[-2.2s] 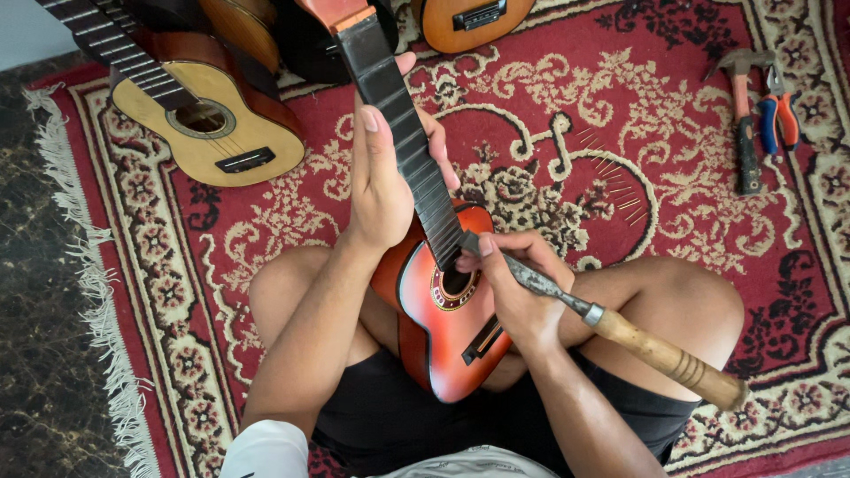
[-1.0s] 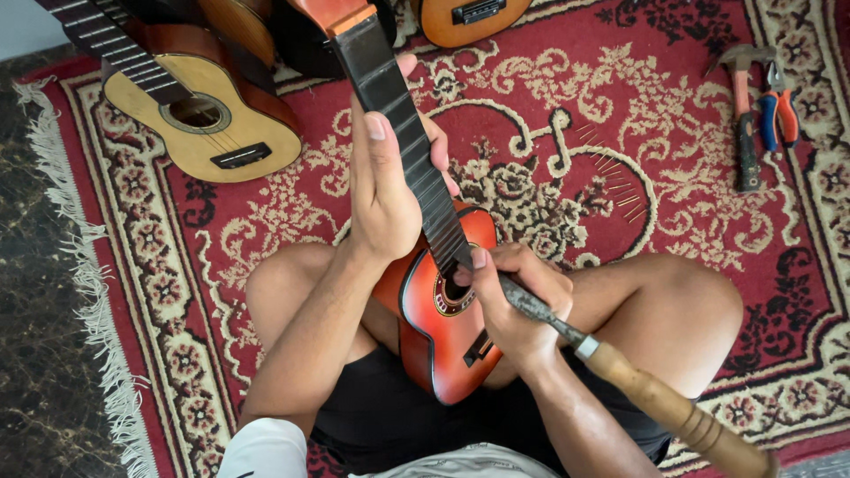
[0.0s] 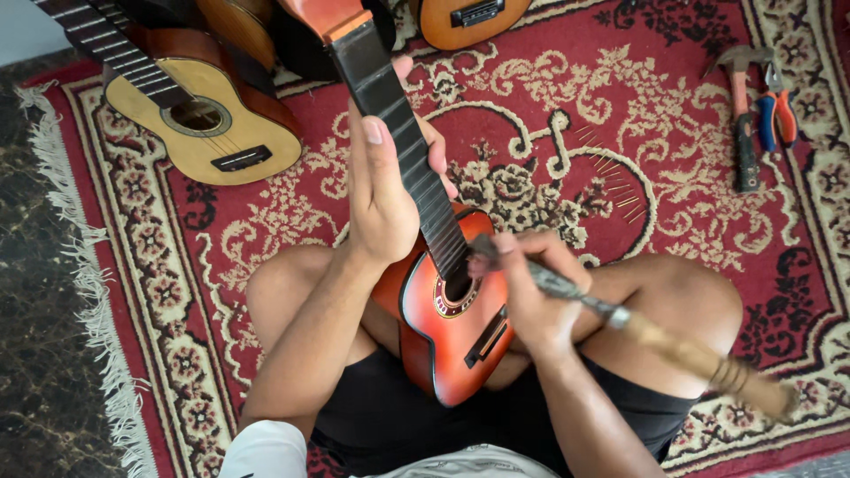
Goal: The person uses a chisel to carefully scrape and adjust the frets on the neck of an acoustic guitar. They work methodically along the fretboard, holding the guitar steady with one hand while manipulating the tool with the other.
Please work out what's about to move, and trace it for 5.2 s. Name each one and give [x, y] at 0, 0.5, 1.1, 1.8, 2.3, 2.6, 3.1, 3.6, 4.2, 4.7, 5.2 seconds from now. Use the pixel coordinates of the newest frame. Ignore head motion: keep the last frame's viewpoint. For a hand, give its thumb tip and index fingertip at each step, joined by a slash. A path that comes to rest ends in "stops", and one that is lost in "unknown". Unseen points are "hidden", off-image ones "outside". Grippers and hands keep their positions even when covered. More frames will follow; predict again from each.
chisel with wooden handle: [620, 319] [614, 279] [597, 257] [600, 245] [598, 247] [594, 250] [594, 251] [594, 250] [588, 255] [590, 253] [605, 258]
left hand: [371, 119]/[415, 79] [370, 120]/[403, 63] [365, 123]/[412, 76] [376, 131]/[411, 72] [377, 130]/[410, 71] [378, 131]/[410, 73] [377, 129]/[419, 88] [371, 128]/[416, 87] [376, 130]/[421, 92] [374, 129]/[420, 91] [375, 133]/[407, 69]
right hand: [489, 239]/[489, 253] [498, 241]/[498, 237] [488, 251]/[485, 239] [497, 246]/[491, 235] [490, 253]/[485, 242] [487, 259]/[481, 246] [486, 268]/[482, 253] [487, 269]/[480, 253] [476, 281]/[472, 263] [483, 279]/[474, 262] [501, 252]/[497, 245]

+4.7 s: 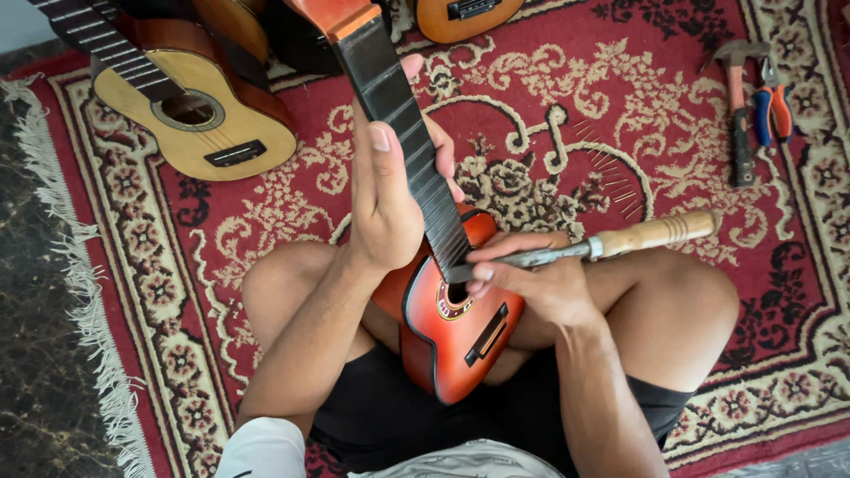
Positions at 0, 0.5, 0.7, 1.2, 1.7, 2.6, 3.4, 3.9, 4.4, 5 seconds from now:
chisel with wooden handle: [588, 247] [604, 252] [600, 254] [594, 251] [593, 251] [589, 254] [598, 322] [585, 365] [568, 394] [580, 377]
left hand: [373, 121]/[419, 83] [373, 125]/[405, 60] [371, 124]/[407, 61] [368, 123]/[412, 74] [367, 124]/[413, 81] [371, 122]/[419, 83] [377, 124]/[407, 62] [376, 131]/[404, 67] [380, 143]/[408, 73] [377, 138]/[403, 70]
right hand: [481, 273]/[473, 257] [500, 246]/[495, 240] [494, 251]/[491, 241] [490, 262]/[487, 250] [489, 263]/[484, 251] [484, 269]/[477, 255] [507, 247]/[502, 246] [502, 258]/[502, 260] [495, 275]/[500, 281] [501, 266]/[503, 277]

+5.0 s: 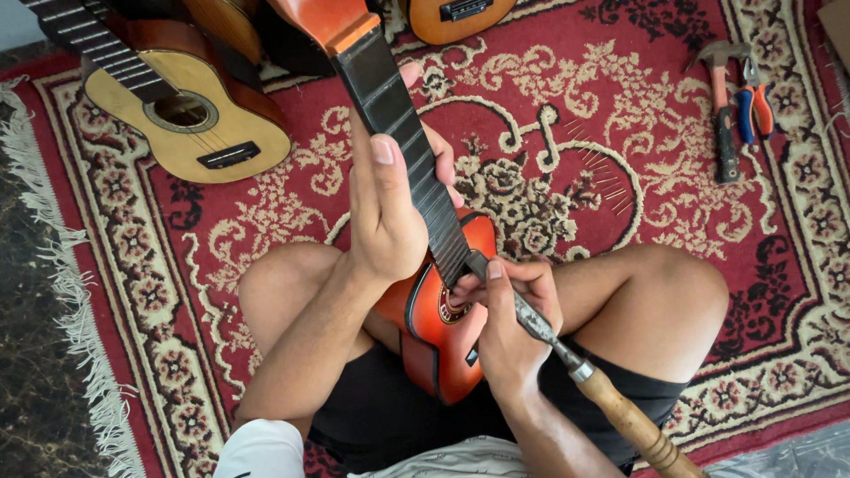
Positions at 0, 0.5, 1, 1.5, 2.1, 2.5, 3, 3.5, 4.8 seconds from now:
chisel with wooden handle: [580, 370] [561, 406] [576, 403] [582, 372] [563, 408] [584, 368] [585, 305] [588, 291] [608, 327]
left hand: [381, 136]/[403, 70] [383, 139]/[408, 75] [385, 141]/[407, 70] [386, 141]/[410, 75] [383, 142]/[405, 75] [380, 137]/[405, 68] [378, 134]/[416, 83] stops
right hand: [500, 263]/[502, 274] [483, 287]/[487, 294] [493, 291]/[498, 303] [505, 263]/[506, 270] [481, 287]/[485, 295] [488, 287]/[488, 288] [493, 273]/[487, 260] [491, 273]/[481, 257] [568, 263]/[544, 225]

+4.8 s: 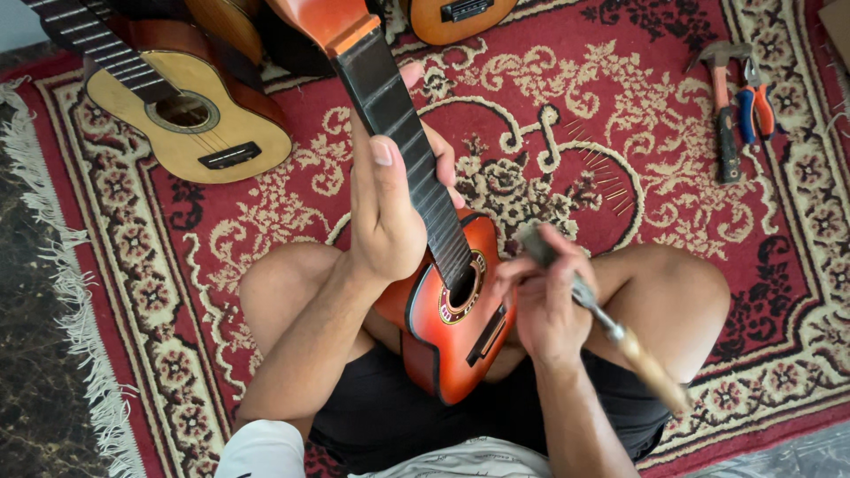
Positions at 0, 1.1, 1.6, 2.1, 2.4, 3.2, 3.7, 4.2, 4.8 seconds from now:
small red-orange guitar with black fretboard: [449, 248] [437, 252] [474, 275] [496, 289] [514, 281] [637, 272] [618, 256] [571, 232] [555, 254]
chisel with wooden handle: [608, 325] [571, 332] [602, 396] [634, 386] [647, 402] [811, 350] [798, 334] [783, 338] [793, 347]
left hand: [373, 132]/[413, 78] [376, 124]/[422, 72] [434, 132]/[470, 115] [418, 125]/[466, 89] [492, 171]/[521, 156] [630, 185]/[623, 168] [617, 165]/[604, 136] [575, 85]/[596, 58] [547, 84]/[614, 82]
right hand: [568, 261]/[544, 224] [513, 304]/[527, 242] [544, 340]/[588, 293] [571, 350]/[615, 301] [584, 347]/[637, 305] [720, 349]/[765, 290] [702, 341]/[757, 264] [709, 339]/[736, 277] [720, 322]/[745, 262]

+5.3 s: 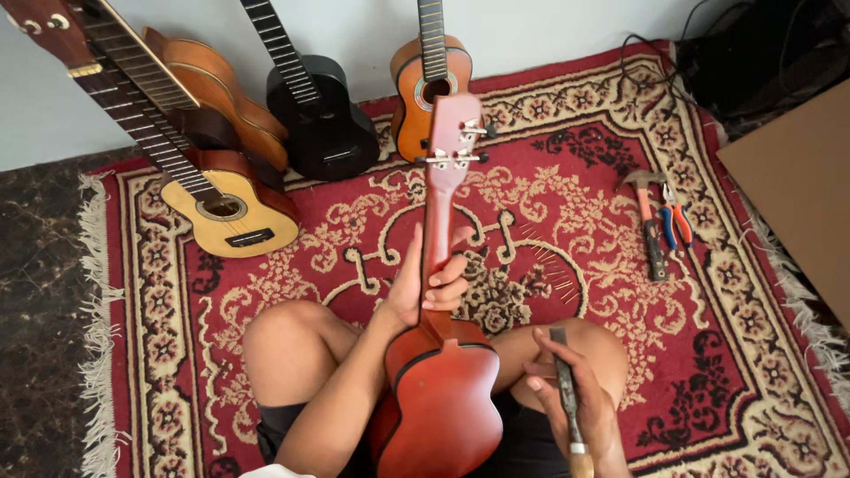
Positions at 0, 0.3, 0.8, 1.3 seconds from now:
small red-orange guitar with black fretboard: [436, 332] [433, 328] [448, 314] [476, 255]
chisel with wooden handle: [574, 428] [581, 414] [578, 399] [582, 396]
left hand: [423, 229]/[471, 231] [414, 234]/[444, 257] [434, 228]/[467, 238] [485, 169]/[482, 158]
right hand: [531, 383]/[546, 343] [546, 363]/[562, 334] [565, 349]/[583, 334] [570, 343]/[584, 330]

